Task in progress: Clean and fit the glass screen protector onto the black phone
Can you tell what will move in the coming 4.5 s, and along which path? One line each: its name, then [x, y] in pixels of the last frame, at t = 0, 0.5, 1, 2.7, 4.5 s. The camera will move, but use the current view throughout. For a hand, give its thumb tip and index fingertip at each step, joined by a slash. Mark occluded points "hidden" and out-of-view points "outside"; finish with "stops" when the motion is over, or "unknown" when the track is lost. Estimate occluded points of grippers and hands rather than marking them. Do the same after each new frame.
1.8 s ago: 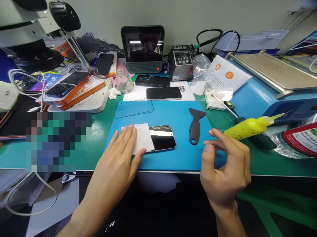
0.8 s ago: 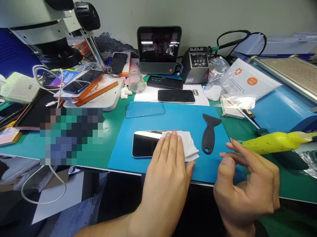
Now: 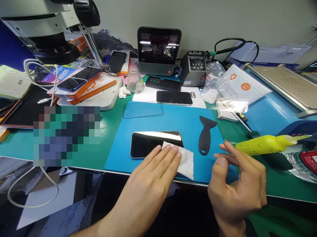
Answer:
white cleaning wipe: [179, 160] [143, 155] hidden [116, 132] [116, 132]
glass screen protector: [144, 110] [144, 110] [144, 110] [148, 110] [174, 138]
left hand: [164, 171]/[183, 155] [132, 170]/[147, 150] unknown
right hand: [217, 156]/[228, 143] [216, 156]/[213, 146] [216, 156]/[215, 147] [222, 157]/[220, 148] [198, 157]/[190, 119]

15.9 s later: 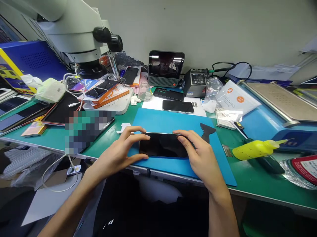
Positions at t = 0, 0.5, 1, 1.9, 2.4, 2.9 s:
black plastic scraper: [206, 134] [206, 134] [206, 134] [197, 134] [195, 133] [215, 142]
right hand: [179, 135]/[172, 133] [184, 138]/[173, 132] [181, 138]/[170, 136] [202, 143]/[200, 138] [195, 141]/[200, 140] [212, 136]/[202, 132]

